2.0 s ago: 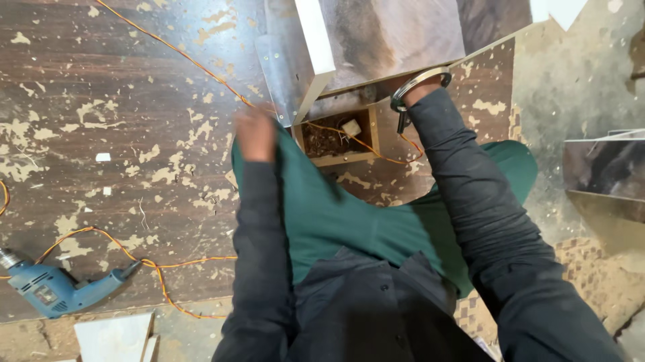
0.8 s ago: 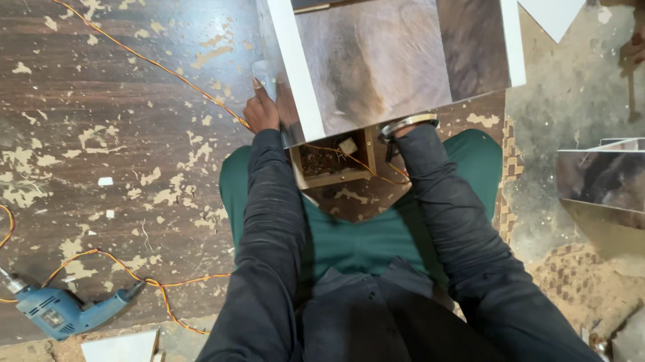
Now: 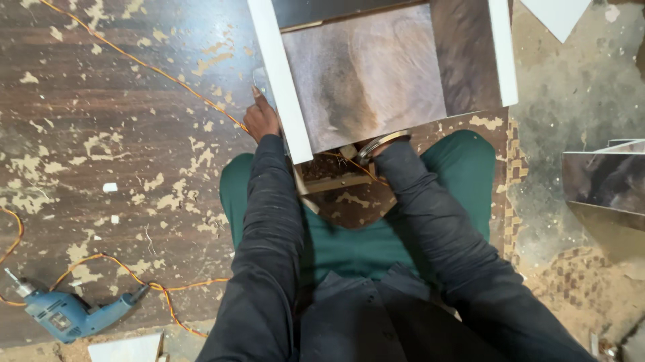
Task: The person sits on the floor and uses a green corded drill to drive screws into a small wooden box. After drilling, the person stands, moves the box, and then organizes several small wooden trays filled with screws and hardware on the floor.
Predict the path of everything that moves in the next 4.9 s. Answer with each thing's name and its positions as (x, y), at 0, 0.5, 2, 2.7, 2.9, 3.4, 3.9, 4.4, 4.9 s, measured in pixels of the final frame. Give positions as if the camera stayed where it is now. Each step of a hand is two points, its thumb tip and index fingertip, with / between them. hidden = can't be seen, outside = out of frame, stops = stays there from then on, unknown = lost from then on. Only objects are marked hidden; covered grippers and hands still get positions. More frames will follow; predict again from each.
green corded drill: hidden (375, 152) (405, 160) (413, 184) (418, 185) (434, 198) (431, 208) (420, 207) (413, 177)
marble-patterned wooden box: (371, 72) (365, 67) (368, 68) (372, 85) stops
left hand: (254, 79)/(268, 105) (253, 91)/(258, 108) (289, 112)/(273, 110) (296, 117)/(279, 114) (303, 124)/(282, 118) (300, 171)/(299, 159) (318, 149)/(331, 143) (326, 149)/(338, 144) (361, 127)/(369, 117)
right hand: (340, 105)/(344, 91) (375, 172)/(396, 147) (403, 175)/(425, 134) (414, 201)/(436, 167) (419, 202)/(440, 169) (443, 216)/(458, 181) (441, 231)/(450, 194) (432, 232)/(443, 195) (411, 194)/(444, 167)

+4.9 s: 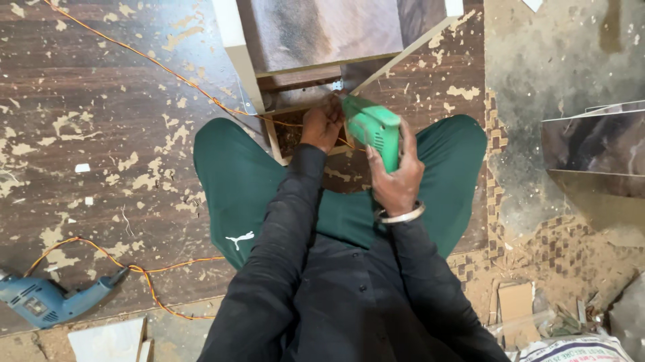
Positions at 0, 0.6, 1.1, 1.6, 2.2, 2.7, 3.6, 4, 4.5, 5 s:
green corded drill: (373, 129) (351, 85) (354, 68) hidden hidden hidden hidden hidden hidden hidden
marble-patterned wooden box: (328, 42) (328, 42) (328, 42) (328, 42) (328, 42) (328, 42) (328, 42) (333, 16) (336, 11) (341, 14)
left hand: (330, 95)/(338, 85) (309, 51)/(320, 52) (305, 29)/(303, 32) (292, 17)/(291, 18) (288, 16)/(287, 16) (295, 22)/(296, 21) (218, 57)/(219, 68) (222, 47)/(230, 64) (228, 50)/(233, 72) (228, 50)/(233, 69)
right hand: (372, 147)/(402, 116) (349, 98)/(388, 75) (351, 93)/(352, 89) (340, 50)/(342, 41) (335, 40)/(343, 6) (334, 42)/(342, 8) (326, 27)/outside (339, 24)/(350, 0) (343, 25)/(354, 7) (346, 30)/(355, 16)

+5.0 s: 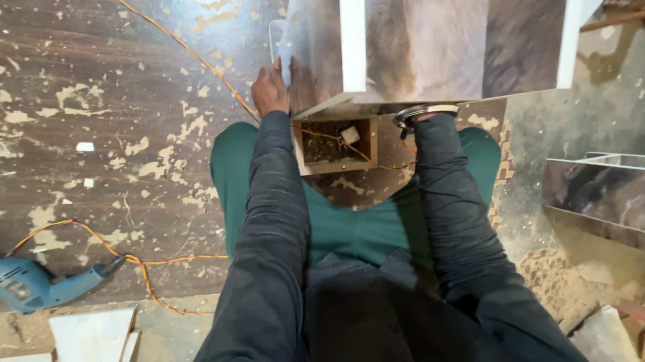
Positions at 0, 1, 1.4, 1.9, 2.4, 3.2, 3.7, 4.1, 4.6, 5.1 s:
green corded drill: hidden (407, 147) (418, 142) (418, 145) (427, 187) (418, 192) (409, 189) (387, 184) (390, 180) (413, 185)
marble-patterned wooden box: (423, 52) (425, 81) (425, 87) (415, 66) (424, 95) (423, 89) (434, 74) stops
left hand: (277, 55)/(275, 73) (280, 72)/(273, 70) (287, 67)/(276, 71) (286, 57)/(277, 64) (283, 63)/(281, 64) (280, 58)/(274, 61) (254, 136)/(249, 138) (282, 185)/(284, 176) (278, 178)/(275, 178) (305, 143)/(309, 136)
right hand: (404, 55)/(414, 43) (391, 142)/(405, 153) (403, 140)/(415, 153) (416, 167)/(449, 132) (427, 208)/(451, 179) (422, 214)/(442, 187) (413, 212)/(433, 182) (391, 206)/(407, 174) (393, 202)/(410, 171) (424, 214)/(439, 177)

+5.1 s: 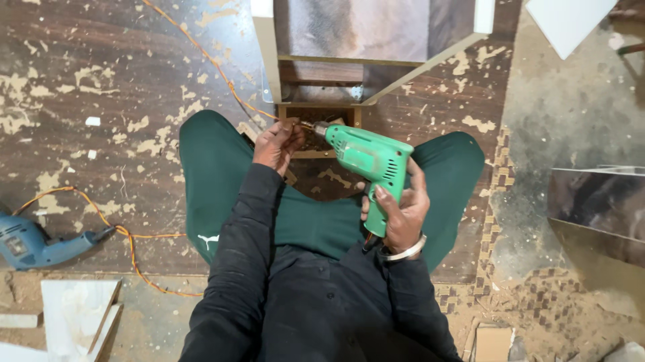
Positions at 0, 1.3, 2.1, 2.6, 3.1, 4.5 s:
green corded drill: (371, 159) (352, 86) (345, 85) hidden hidden hidden
marble-patterned wooden box: (358, 38) (358, 38) (358, 38) (358, 38) (358, 38) (365, 21)
left hand: (287, 128)/(293, 122) (302, 65)/(296, 49) (318, 54)/(305, 34) (320, 64)/(308, 52) (233, 71)/(246, 82) (273, 26)/(268, 48)
right hand: (379, 187)/(400, 154) (354, 94)/(365, 87) (329, 43)/(334, 13) (327, 52)/(331, 18) (341, 57)/(346, 27) (328, 67)/(335, 42)

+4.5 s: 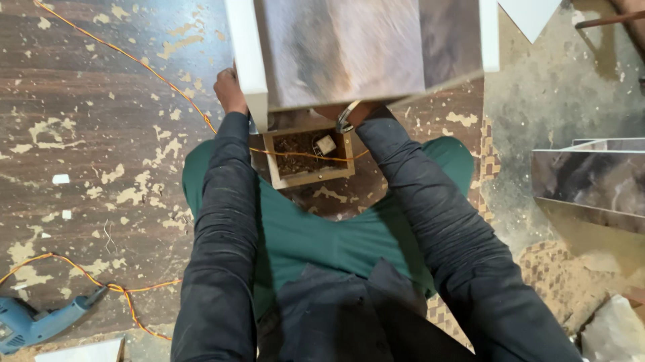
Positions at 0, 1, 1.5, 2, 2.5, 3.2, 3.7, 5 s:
green corded drill: hidden (376, 163) (392, 156) (391, 169) (391, 175) (389, 193) (369, 196) (320, 125)
marble-patterned wooden box: (351, 54) (339, 76) (345, 73) (343, 74) (345, 73) (356, 74) stops
left hand: (243, 53)/(241, 74) (246, 68)/(245, 71) (245, 69)/(243, 69) (245, 68)/(242, 66) (243, 65)/(240, 59) (267, 147)/(277, 145) (277, 144)/(283, 150) (287, 124)/(282, 101)
right hand: (310, 91)/(312, 64) (375, 189)/(401, 148) (391, 183)/(419, 144) (392, 196)/(417, 159) (391, 200)/(416, 164) (394, 226)/(404, 184) (374, 229)/(386, 187) (328, 151)/(344, 107)

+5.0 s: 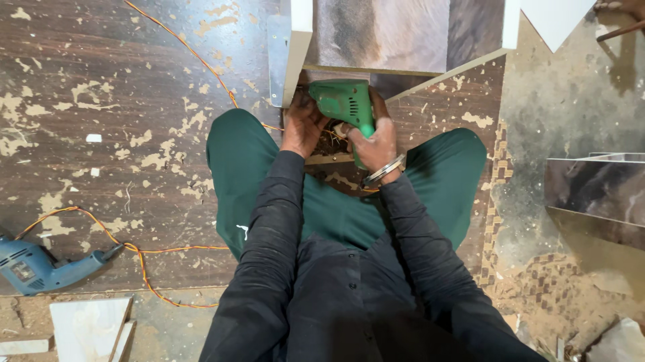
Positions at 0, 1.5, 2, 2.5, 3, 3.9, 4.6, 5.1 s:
green corded drill: (343, 103) (322, 107) (342, 114) (363, 152) (383, 167) (390, 180) (380, 178) (373, 180)
marble-patterned wooden box: (385, 40) (385, 42) (382, 56) (354, 33) (374, 45) (377, 55) stops
left hand: (310, 105)/(307, 85) (275, 66)/(270, 72) (279, 67)/(276, 78) (274, 62)/(277, 73) (276, 70)/(275, 80) (274, 69)/(271, 75) (256, 160)/(257, 159) (279, 188)/(270, 175)
right hand: (348, 127)/(367, 87) (326, 121)/(333, 98) (329, 115)/(334, 119) (366, 176)/(382, 128) (382, 192)/(401, 151) (391, 203)/(412, 166) (383, 201)/(404, 162) (375, 204)/(396, 165)

